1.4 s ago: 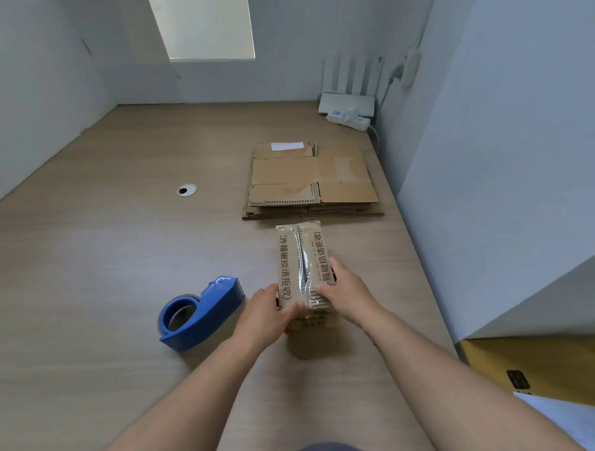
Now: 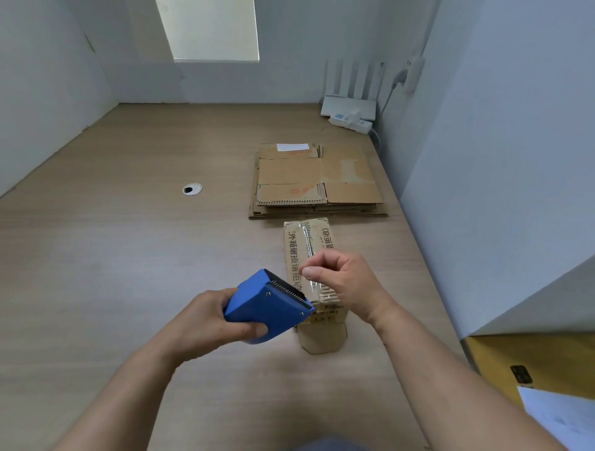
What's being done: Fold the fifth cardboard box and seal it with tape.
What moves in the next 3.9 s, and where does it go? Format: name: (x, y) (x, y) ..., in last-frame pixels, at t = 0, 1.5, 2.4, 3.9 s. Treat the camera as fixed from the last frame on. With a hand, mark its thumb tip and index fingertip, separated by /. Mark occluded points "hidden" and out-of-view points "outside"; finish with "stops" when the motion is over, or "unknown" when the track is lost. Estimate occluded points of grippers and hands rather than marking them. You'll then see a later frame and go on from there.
blue tape dispenser: (263, 307) (227, 316) (247, 322) (218, 306)
left hand: (262, 328)/(262, 312) (248, 307)/(224, 311) (272, 308)/(246, 311) (290, 285)/(293, 300)
right hand: (303, 272)/(299, 270) (354, 300)/(354, 311) (340, 284)/(352, 287) (329, 279)/(344, 294)

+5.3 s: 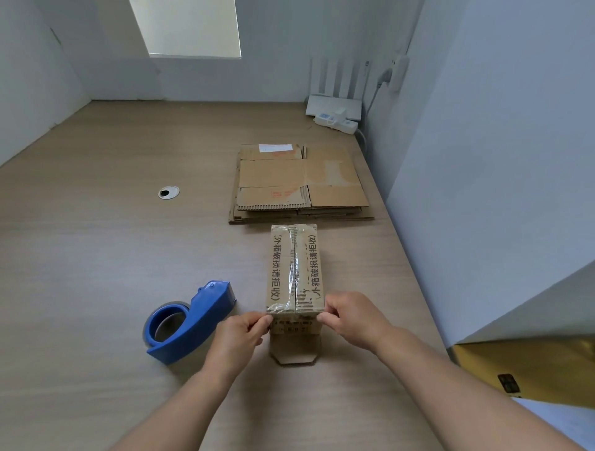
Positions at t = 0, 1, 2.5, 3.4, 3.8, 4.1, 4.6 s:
left hand: (270, 315)/(278, 316) (265, 327)/(268, 325) (269, 330)/(271, 318) (278, 324)/(269, 307) (271, 316)/(268, 313) (268, 314)/(265, 317) (269, 311)/(267, 313)
right hand: (318, 311)/(332, 318) (316, 335)/(322, 316) (317, 317)/(322, 314) (313, 335)/(321, 310) (315, 309)/(324, 305) (329, 311)/(327, 313) (318, 314)/(326, 310)

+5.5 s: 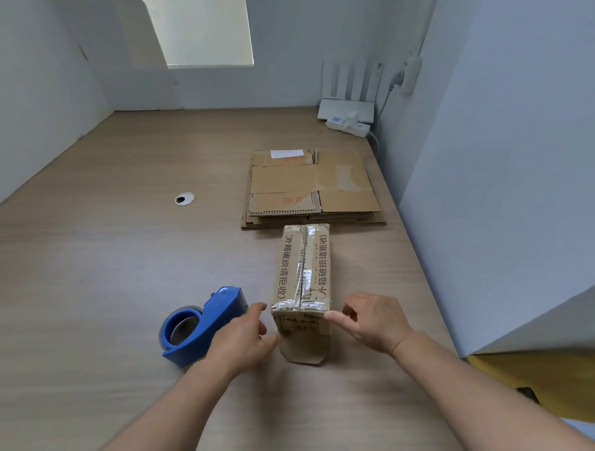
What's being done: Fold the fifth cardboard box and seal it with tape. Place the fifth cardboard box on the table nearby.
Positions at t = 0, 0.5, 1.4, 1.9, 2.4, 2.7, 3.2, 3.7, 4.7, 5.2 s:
narrow cardboard box with black Chinese print: (303, 282) (302, 275) (309, 281) (312, 291) (313, 251) (321, 277) (325, 271) (272, 242) outside outside
left hand: (279, 328)/(269, 298) (291, 284)/(283, 266) (301, 290)/(291, 269) (292, 275)/(286, 267) (277, 233)/(294, 236) (305, 271)/(294, 266) (303, 281)/(303, 281) (250, 276)/(249, 293) outside unknown
right hand: (334, 318)/(344, 311) (334, 285)/(323, 288) (342, 321)/(333, 320) (324, 283)/(325, 289) (352, 263)/(340, 264) (342, 266)/(346, 288) (368, 272)/(363, 278) (319, 249)/(319, 255) outside unknown

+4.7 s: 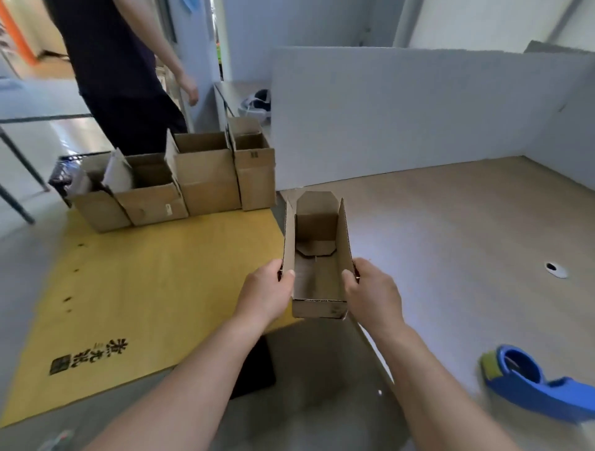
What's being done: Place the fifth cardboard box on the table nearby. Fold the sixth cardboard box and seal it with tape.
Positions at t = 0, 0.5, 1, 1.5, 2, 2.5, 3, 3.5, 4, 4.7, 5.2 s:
narrow cardboard box with black Chinese print: (317, 261) (195, 282) (74, 276) (44, 246) (66, 257) (70, 259) (65, 263) (65, 263) hidden hidden hidden
left hand: (288, 266)/(278, 272) (142, 304)/(140, 301) outside outside outside (1, 267)/outside (55, 314)/(56, 287) (279, 412)/(273, 383) outside outside outside
right hand: (353, 269)/(351, 279) (210, 283)/(216, 269) (62, 273)/(77, 273) (12, 235)/(32, 235) (55, 255)/(61, 254) (34, 262)/(61, 256) (89, 302)/(109, 279) (325, 444)/(335, 424) outside outside outside

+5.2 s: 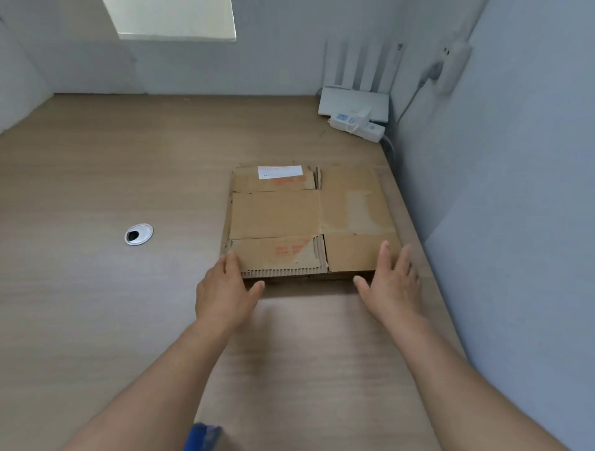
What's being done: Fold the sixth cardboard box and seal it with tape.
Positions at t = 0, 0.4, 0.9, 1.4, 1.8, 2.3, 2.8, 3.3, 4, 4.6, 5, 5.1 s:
blue tape dispenser: (200, 438) (200, 438) (200, 438) (200, 438) (200, 438) (200, 438) (200, 438) (200, 438) (200, 438) (155, 435) (250, 412) (265, 419)
wider cardboard box with red stamps and white labels: (313, 221) (307, 205) (322, 258) outside outside outside outside outside outside outside outside outside
left hand: (260, 276)/(230, 251) (254, 251)/(223, 223) (174, 231)/(147, 183) (280, 424)/outside outside/(277, 439) outside/(205, 375) outside/(237, 351) outside/(271, 381) outside/(186, 406) outside outside/(225, 438) outside/(251, 439)
right hand: (357, 272)/(388, 237) (381, 233)/(384, 240) (532, 190)/(554, 259) (435, 412)/outside outside/(418, 416) (395, 386)/(436, 302) (383, 373)/(387, 327) (388, 408)/(397, 350) outside/(333, 385) outside/(327, 394) outside/(329, 412) outside/(336, 400)

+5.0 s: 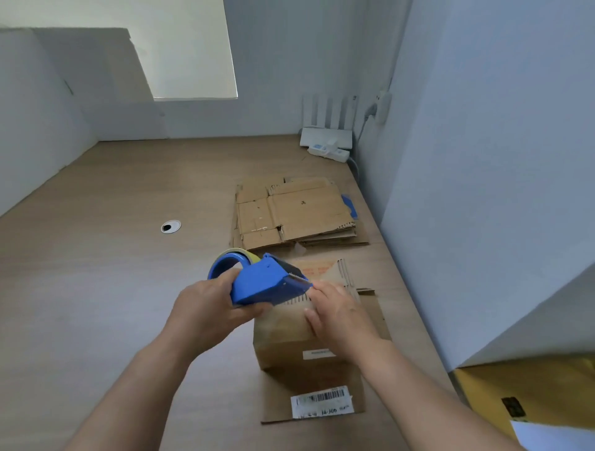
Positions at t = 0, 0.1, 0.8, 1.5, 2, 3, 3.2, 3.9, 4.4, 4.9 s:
blue tape dispenser: (258, 280) (269, 291) (278, 306) (248, 298) (243, 293) (256, 286) (256, 287) (251, 289) (235, 300) (157, 329)
left hand: (268, 296)/(247, 273) (277, 309)/(260, 284) (276, 319)/(265, 299) (266, 295)/(243, 290) (261, 292)/(238, 288) (275, 293)/(249, 282) (275, 295)/(249, 284) (275, 294)/(247, 285) (261, 300)/(230, 299) (186, 331)/(155, 333)
right hand: (306, 302)/(304, 283) (310, 301)/(307, 275) (312, 287)/(318, 292) (369, 278)/(369, 284) (364, 266)/(363, 276) (373, 293)/(374, 301) (361, 290)/(367, 304) (345, 279)/(354, 297) (341, 283)/(345, 296) (341, 285)/(346, 297)

